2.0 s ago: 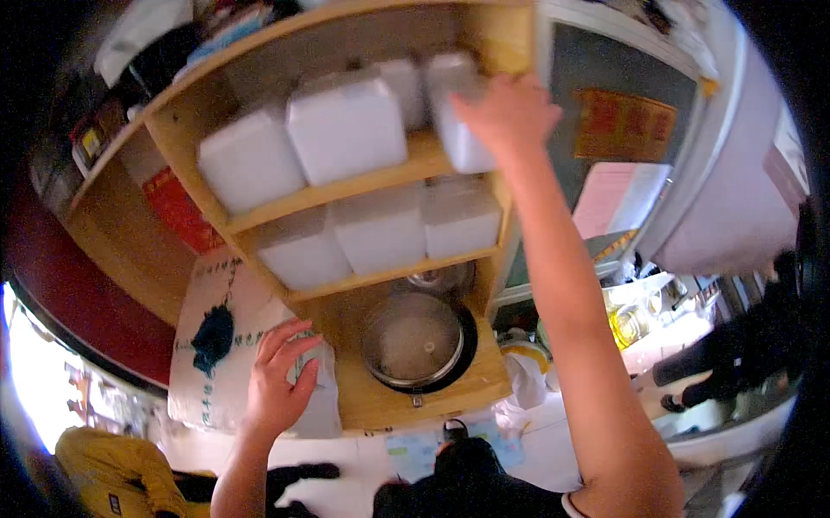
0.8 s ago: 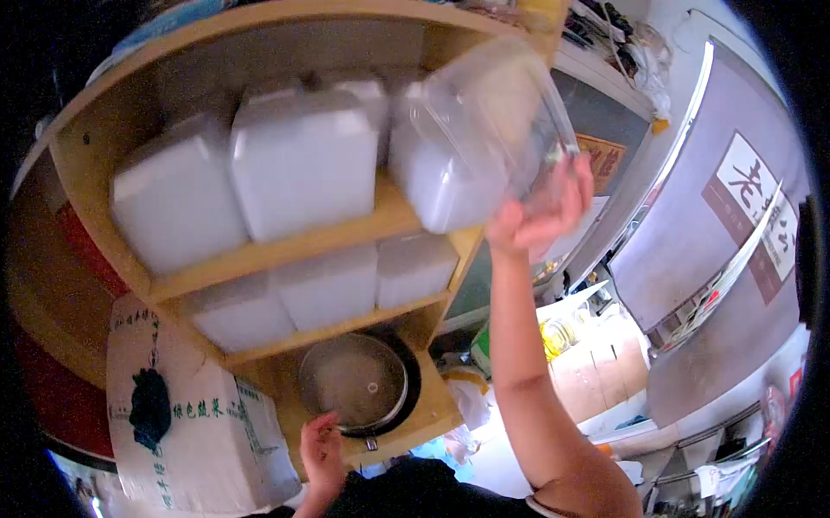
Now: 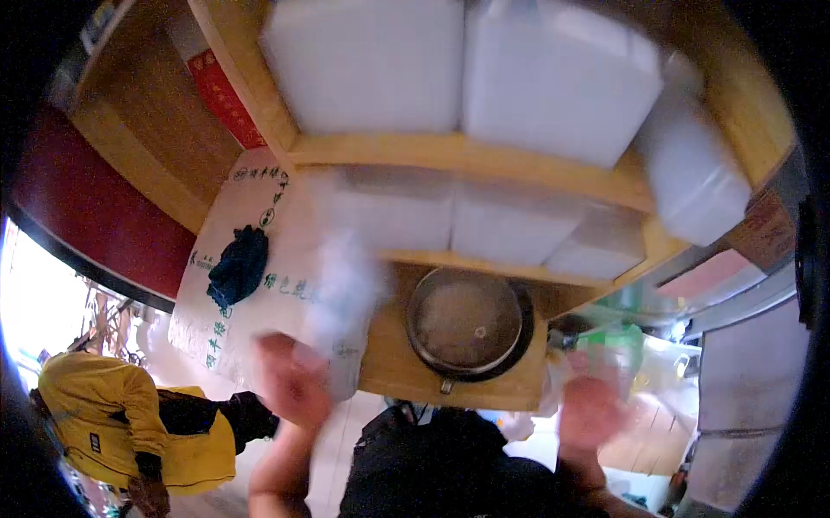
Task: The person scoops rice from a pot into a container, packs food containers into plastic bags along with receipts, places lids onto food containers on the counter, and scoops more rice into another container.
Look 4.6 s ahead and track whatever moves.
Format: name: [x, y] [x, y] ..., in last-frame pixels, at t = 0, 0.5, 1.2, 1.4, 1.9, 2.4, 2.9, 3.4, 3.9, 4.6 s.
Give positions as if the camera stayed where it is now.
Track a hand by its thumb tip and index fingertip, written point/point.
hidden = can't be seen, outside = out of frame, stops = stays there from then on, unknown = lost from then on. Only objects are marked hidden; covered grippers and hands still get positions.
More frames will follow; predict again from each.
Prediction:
clear rectangular takeout container: [340, 291] [382, 382] [397, 346] [443, 322] [451, 318] [440, 314] [454, 312] [452, 311] [454, 321] [462, 323]
white rice paddle: hidden hidden hidden hidden [483, 304] [451, 303] [471, 324] [479, 320] [471, 320] [491, 309]
left hand: [310, 349]/[308, 338] [359, 397]/[374, 359] [388, 340]/[396, 336] [421, 324]/[426, 321] [422, 320]/[440, 308] [417, 316]/[433, 304] [437, 309]/[461, 302] [430, 307]/[447, 299] [427, 306]/[451, 304] [424, 308]/[454, 306]
right hand: [643, 405]/[627, 350] [435, 344]/[445, 344] [464, 307]/[466, 303] [466, 306]/[465, 300] [493, 315]/[491, 302] [477, 316]/[473, 303] [501, 337]/[503, 343] [498, 340]/[502, 341] [495, 332]/[497, 336] [492, 327]/[493, 330]

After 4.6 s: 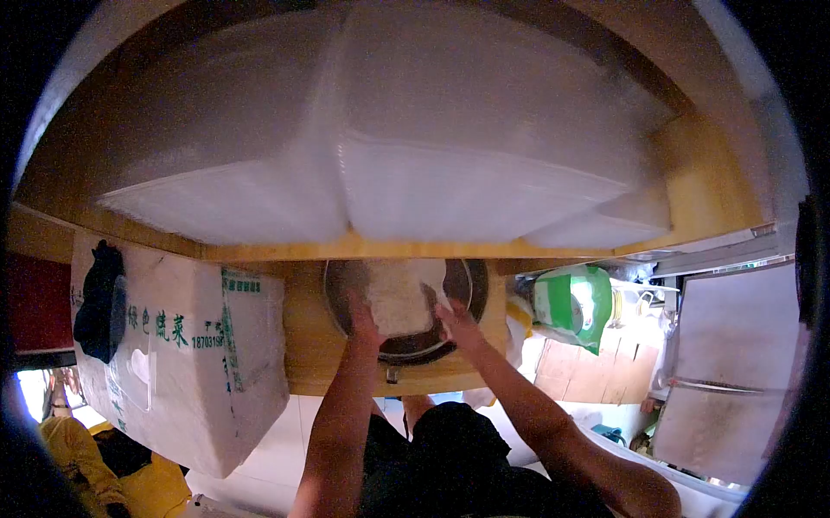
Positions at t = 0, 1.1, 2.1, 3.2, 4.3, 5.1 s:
clear rectangular takeout container: [399, 298] [425, 304] [385, 320] [372, 337] [344, 343] [305, 479]
white rice paddle: [434, 278] [464, 287] [395, 309] [398, 306] [390, 381] [123, 246]
left hand: [347, 287]/[386, 276] [393, 297]/[419, 285] [351, 310]/[380, 297] [335, 322]/[371, 307] [307, 351]/[339, 320] [275, 475]/[292, 451]
right hand: [440, 305]/[441, 305] [462, 331]/[455, 330] [434, 330]/[441, 328] [432, 326]/[436, 343] [444, 400]/[445, 400] [438, 256]/[440, 234]

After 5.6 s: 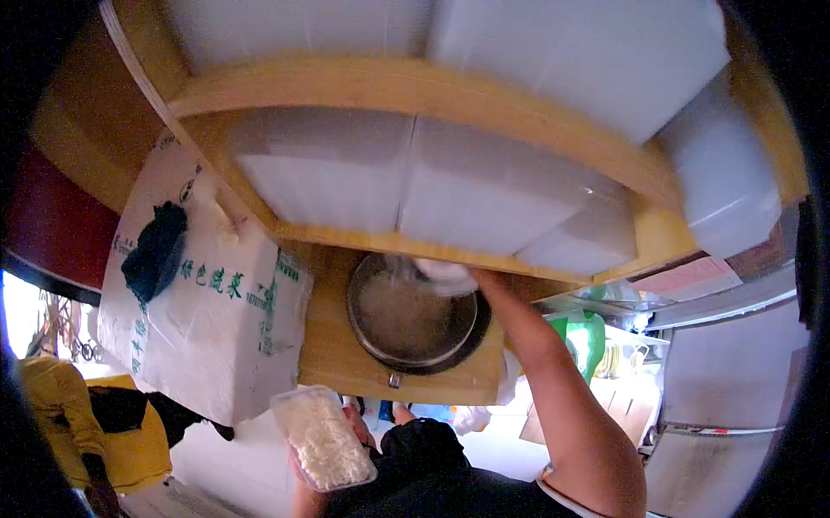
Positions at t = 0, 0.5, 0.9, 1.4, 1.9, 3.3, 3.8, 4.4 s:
clear rectangular takeout container: [322, 438] [319, 416] [343, 398] [379, 368] [431, 320] [369, 386] [351, 412] [409, 319]
round steel pot lid: [434, 273] [419, 298] [432, 293] [432, 293] [432, 293] [413, 309] [416, 301] [408, 307]
clear rectangular container lid: hidden hidden hidden [412, 348] [433, 314] [374, 384] [349, 405] [405, 315]
left hand: [288, 425]/[337, 406] [272, 398]/[323, 379] unknown
right hand: [426, 284]/[440, 250] [411, 357]/[403, 332] [526, 209]/[535, 206] [487, 382]/[474, 372] [439, 302]/[439, 301] [424, 301]/[421, 289] [414, 305]/[423, 293] [429, 321]/[429, 285]

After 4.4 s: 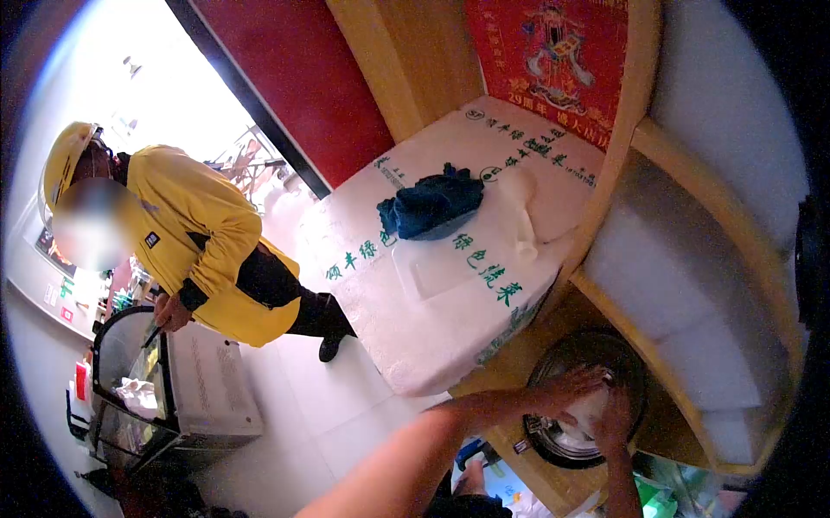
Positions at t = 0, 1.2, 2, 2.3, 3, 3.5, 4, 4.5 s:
clear rectangular takeout container: [586, 408] outside hidden hidden outside stops
clear rectangular container lid: [586, 403] outside hidden hidden outside hidden hidden hidden
left hand: [570, 421]/[604, 387] outside unknown
right hand: [591, 419]/[615, 390] outside unknown

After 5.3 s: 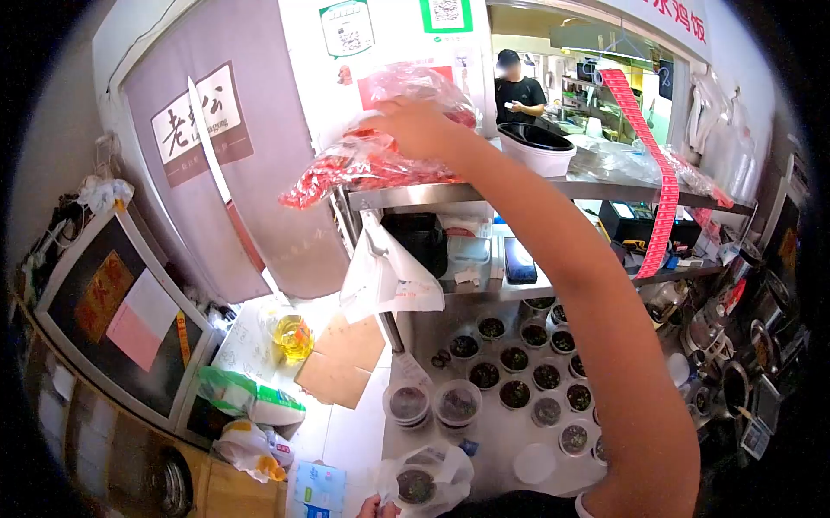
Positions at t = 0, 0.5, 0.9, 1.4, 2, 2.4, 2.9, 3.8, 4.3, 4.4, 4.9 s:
white plastic bag with blue print: [425, 482] [418, 482] [389, 473] [406, 486] [426, 471] [427, 478] [430, 473] [474, 472] stops
orange chopstick packet: hidden [318, 117] [373, 462] hidden hidden hidden hidden hidden hidden hidden hidden
long strip of red stickers: [661, 168] [661, 168] [661, 168] [661, 168] [661, 168] [661, 168] [661, 168] [661, 168] [664, 222] [670, 226] [649, 227]
left hand: [391, 503]/[384, 498] [384, 490]/[383, 486] [339, 466]/[343, 453] [352, 509]/[358, 502] [418, 494]/[410, 485] [385, 457]/[376, 449] [417, 486]/[406, 462] [427, 470]/[407, 450] [452, 432]/[430, 406] [545, 375]/[530, 342] [659, 270]/[640, 261]
right hand: [387, 124]/[368, 106] [350, 128]/[356, 123] [405, 453]/[398, 448] [467, 498]/[470, 484] [407, 488]/[404, 475] [422, 499]/[424, 497] [415, 479]/[413, 474] [550, 395]/[543, 392] [649, 298]/[652, 295] [657, 304]/[661, 298] [659, 355]/[665, 353]

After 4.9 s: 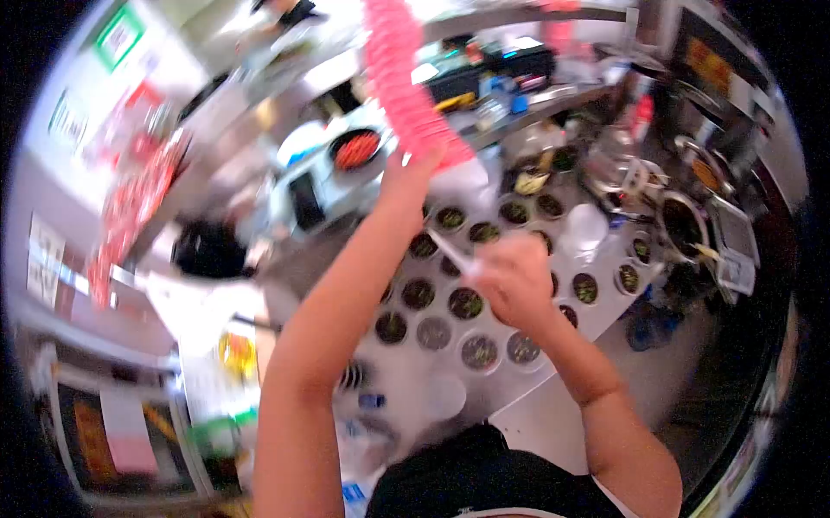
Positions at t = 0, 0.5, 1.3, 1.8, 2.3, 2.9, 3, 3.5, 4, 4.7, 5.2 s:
white plastic bag with blue print: [363, 447] [332, 450] [329, 452] [331, 448] [329, 454] [334, 458] [334, 460] [334, 461] outside outside hidden
long strip of red stickers: [405, 91] [441, 109] stops
small red seal sticker: [450, 250] [340, 454] hidden hidden hidden [324, 470] [320, 465] [308, 455] outside hidden hidden
white paper receipt: [290, 347] [290, 347] [290, 347] [269, 335] [350, 125] [322, 446] [323, 451] [326, 449] hidden hidden hidden
left hand: [441, 144]/[422, 138] [317, 462]/[289, 457] [321, 471]/[314, 463] [322, 467]/[317, 463] [327, 477]/[304, 469] [323, 472]/[297, 465] [321, 470]/[295, 463] [313, 460]/[300, 464] outside unknown
right hand: [474, 281]/[481, 277] [356, 455]/[358, 449] [270, 374]/[273, 363] [278, 348]/[280, 335] [360, 127]/[344, 113] [324, 444]/[331, 436] [323, 449]/[332, 439] [301, 443]/[304, 438] outside outside outside

